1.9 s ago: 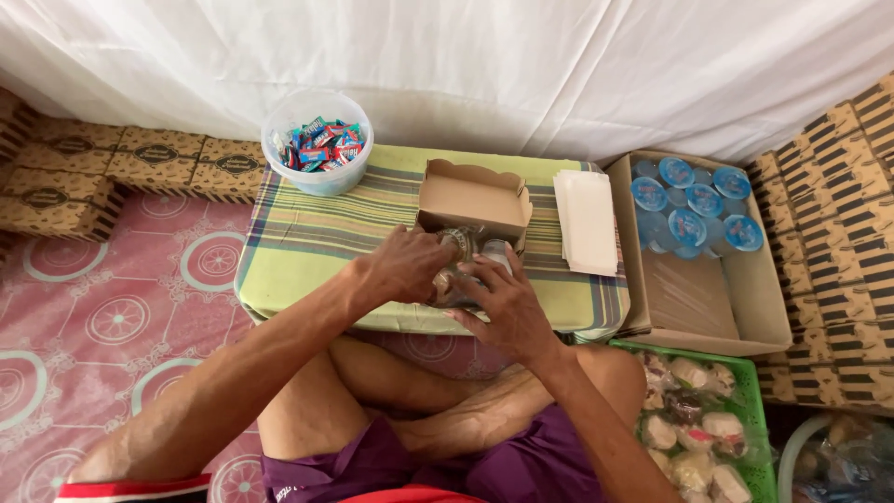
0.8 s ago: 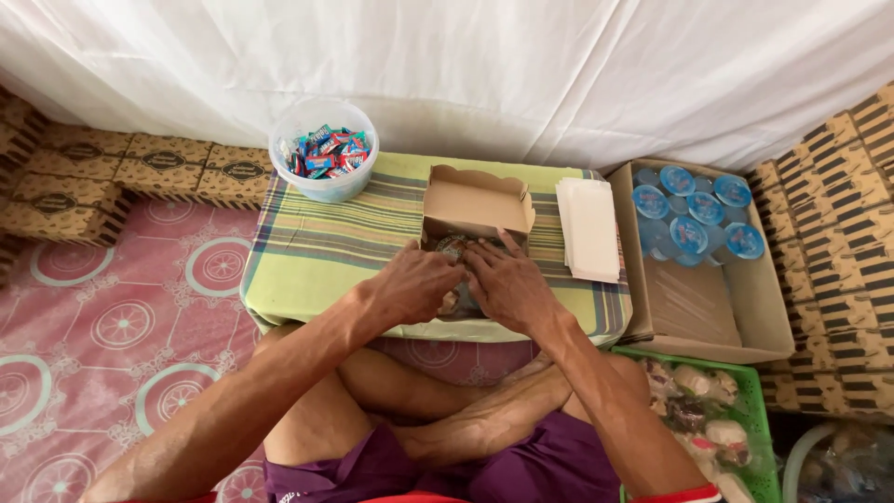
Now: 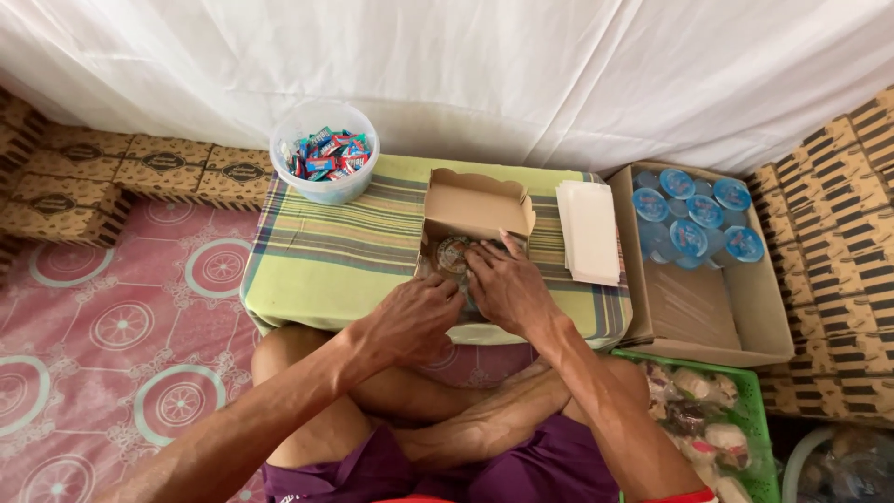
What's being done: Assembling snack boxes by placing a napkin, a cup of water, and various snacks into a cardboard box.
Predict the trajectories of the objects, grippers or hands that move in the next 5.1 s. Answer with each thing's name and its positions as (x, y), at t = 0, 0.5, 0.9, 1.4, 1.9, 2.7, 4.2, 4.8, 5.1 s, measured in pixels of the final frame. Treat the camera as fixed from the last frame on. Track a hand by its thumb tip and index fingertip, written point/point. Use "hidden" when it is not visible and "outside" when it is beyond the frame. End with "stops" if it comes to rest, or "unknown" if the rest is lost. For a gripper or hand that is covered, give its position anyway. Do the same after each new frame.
red and blue wrapped candy: hidden hidden hidden hidden hidden hidden (461, 235) (473, 277) (462, 274)
left hand: (440, 334)/(451, 297) (430, 310)/(447, 277) (427, 304)/(435, 291) (425, 306)/(436, 284) (439, 308)/(417, 255) (317, 148)/(318, 137) (461, 226)/(464, 226) (472, 267)/(469, 271) (466, 248)/(466, 248)
right hand: (467, 270)/(465, 253) (473, 322)/(474, 266) (488, 315)/(467, 281) (486, 317)/(481, 275) (483, 307)/(519, 253) (534, 275)/(548, 243) (528, 281)/(543, 248) (527, 283)/(542, 246) (532, 274)/(544, 243)

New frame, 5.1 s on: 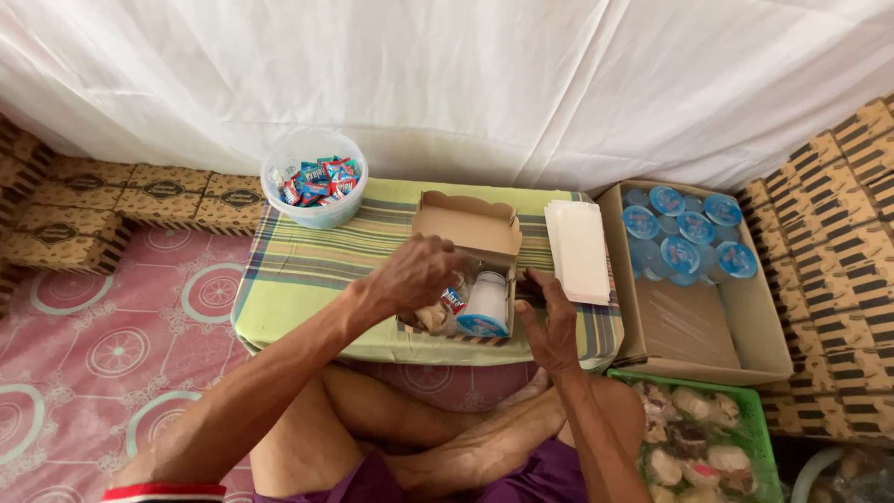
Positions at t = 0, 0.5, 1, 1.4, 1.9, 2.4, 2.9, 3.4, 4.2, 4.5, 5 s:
printed cardboard snack box: (468, 268) (460, 272) (455, 275) (453, 292) (447, 292) (448, 295) (446, 295) (449, 287) (454, 292) (455, 287) (451, 294)
left hand: (453, 271)/(453, 271) (430, 210)/(413, 205) (405, 228)/(410, 190) (390, 281)/(415, 253) (383, 319)/(408, 288) (383, 327)/(406, 295) (391, 338)/(404, 301) (431, 333)/(431, 291) (425, 330)/(434, 295) (435, 330)/(454, 309) (388, 288)/(378, 298)
right hand: (519, 297)/(530, 265) (518, 228)/(530, 216) (522, 263)/(530, 225) (521, 305)/(505, 264) (508, 340)/(496, 304) (498, 345)/(497, 313) (479, 343)/(489, 310) (456, 332)/(450, 297) (462, 335)/(461, 309) (466, 331)/(456, 314) (517, 299)/(528, 274)

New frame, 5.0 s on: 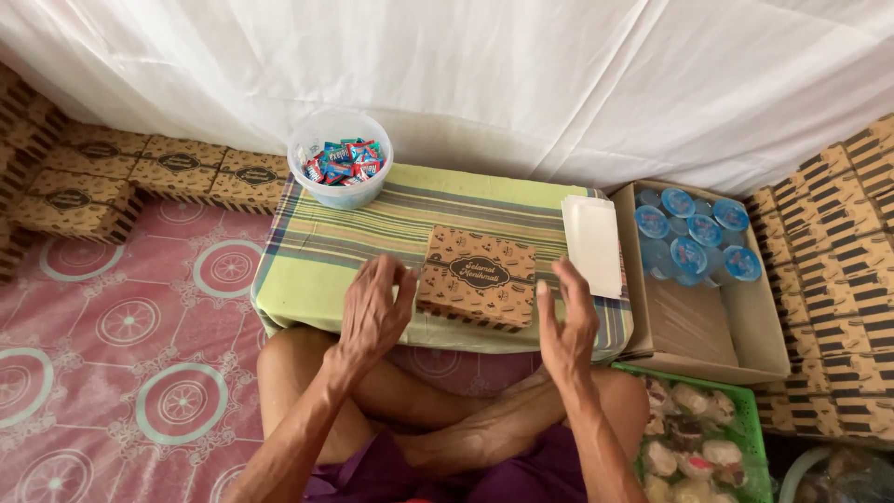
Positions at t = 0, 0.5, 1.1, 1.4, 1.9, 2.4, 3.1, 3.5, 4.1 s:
printed cardboard snack box: (478, 277) (477, 277) (479, 276) (470, 289) (428, 317) (171, 299) (147, 241) (131, 229) (135, 221)
left hand: (417, 267)/(406, 277) (440, 214)/(430, 238) (432, 285)/(422, 291) (420, 314)/(409, 298) (421, 359)/(413, 353) (169, 343)/(188, 347) (142, 259)/(149, 263) (167, 259)/(115, 251) (176, 251)/(152, 231)
right hand: (541, 286)/(552, 261) (503, 259)/(535, 237) (515, 258)/(529, 238) (507, 278)/(527, 258) (465, 312)/(484, 282) (392, 309)/(392, 285) (390, 307)/(386, 276) stops

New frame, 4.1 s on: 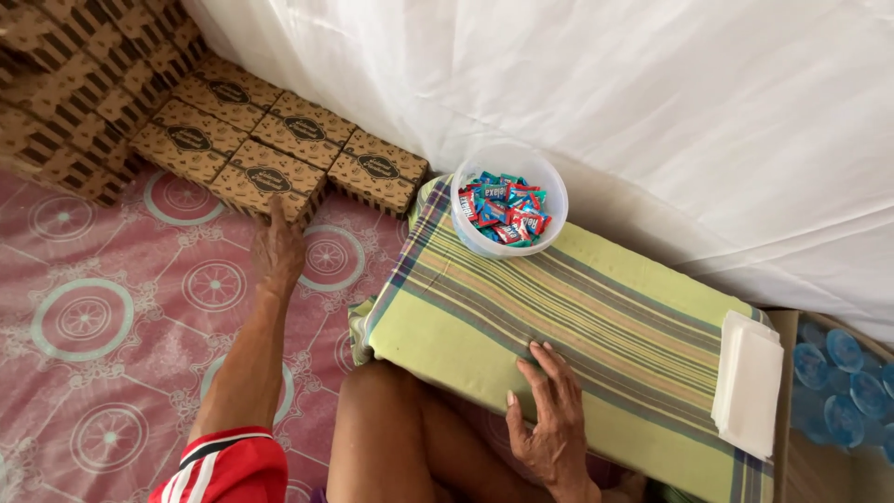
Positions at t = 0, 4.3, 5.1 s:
printed cardboard snack box: (268, 184) (371, 245) (371, 245)
printed cardboard snack box: hidden (778, 476) (682, 440)
left hand: (293, 225)/(280, 199) (572, 452)/(584, 394) (625, 475)/(657, 439)
right hand: (512, 399)/(519, 361) outside (717, 477)/(758, 434)

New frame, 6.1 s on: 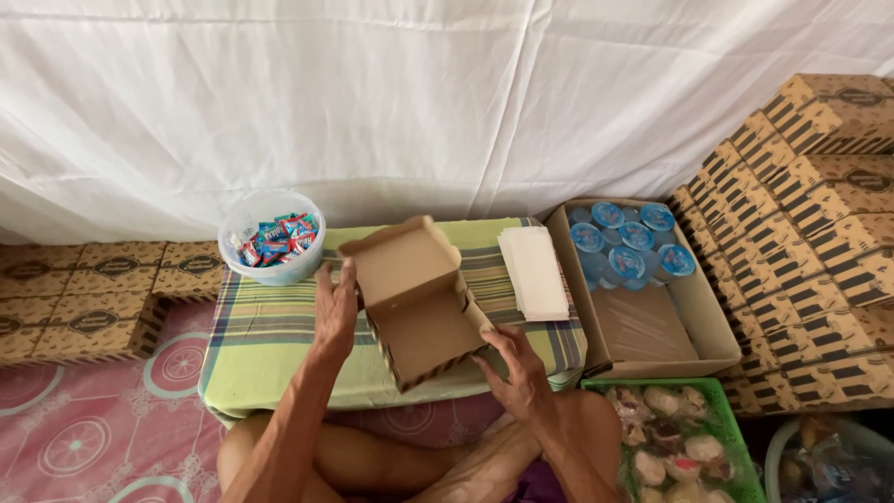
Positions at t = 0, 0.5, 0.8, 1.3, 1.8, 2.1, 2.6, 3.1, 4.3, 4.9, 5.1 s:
white folded napkin: hidden hidden hidden hidden hidden hidden hidden hidden (531, 270) (534, 269) (550, 256)
left hand: (347, 264)/(335, 266) (362, 277)/(350, 267) (375, 297)/(365, 278) (373, 297)/(367, 280) (370, 298)/(366, 282) (369, 298)/(367, 284) (366, 296)/(367, 284) stops
right hand: (477, 363)/(482, 331) (532, 311)/(531, 304) (537, 298)/(539, 289) (531, 299)/(533, 298) (538, 300)/(537, 300) (539, 301)/(535, 301) (534, 300)/(536, 301) (534, 299)/(539, 298) (532, 295)/(538, 300) (545, 292)/(544, 293) (568, 282)/(568, 277)

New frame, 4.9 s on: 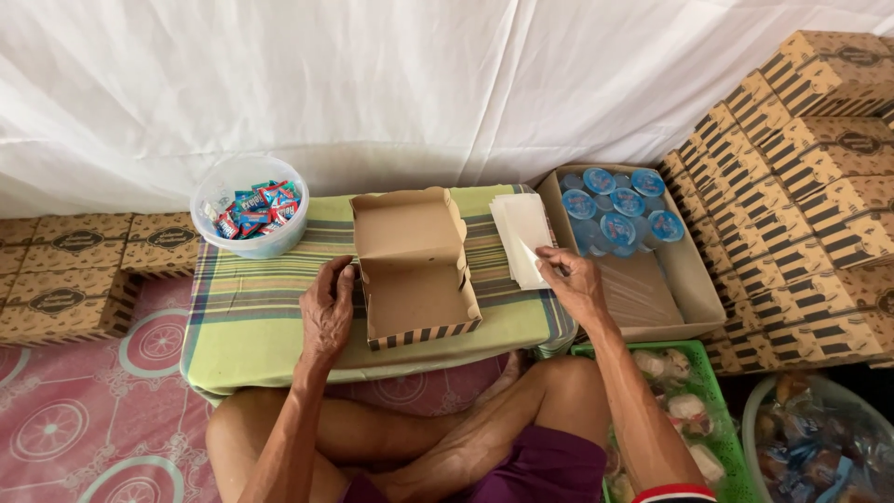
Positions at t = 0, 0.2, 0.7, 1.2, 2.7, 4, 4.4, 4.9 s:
white folded napkin: (528, 240) (544, 227) (554, 191) (415, 279) (415, 308) (398, 307) (426, 304) (410, 312)
right hand: (538, 265)/(537, 265) (562, 254)/(562, 248) (581, 246)/(580, 237) (460, 302)/(453, 305) (443, 353)/(454, 323) (368, 350)/(389, 313) (355, 344)/(369, 325) (463, 291)/(476, 259)

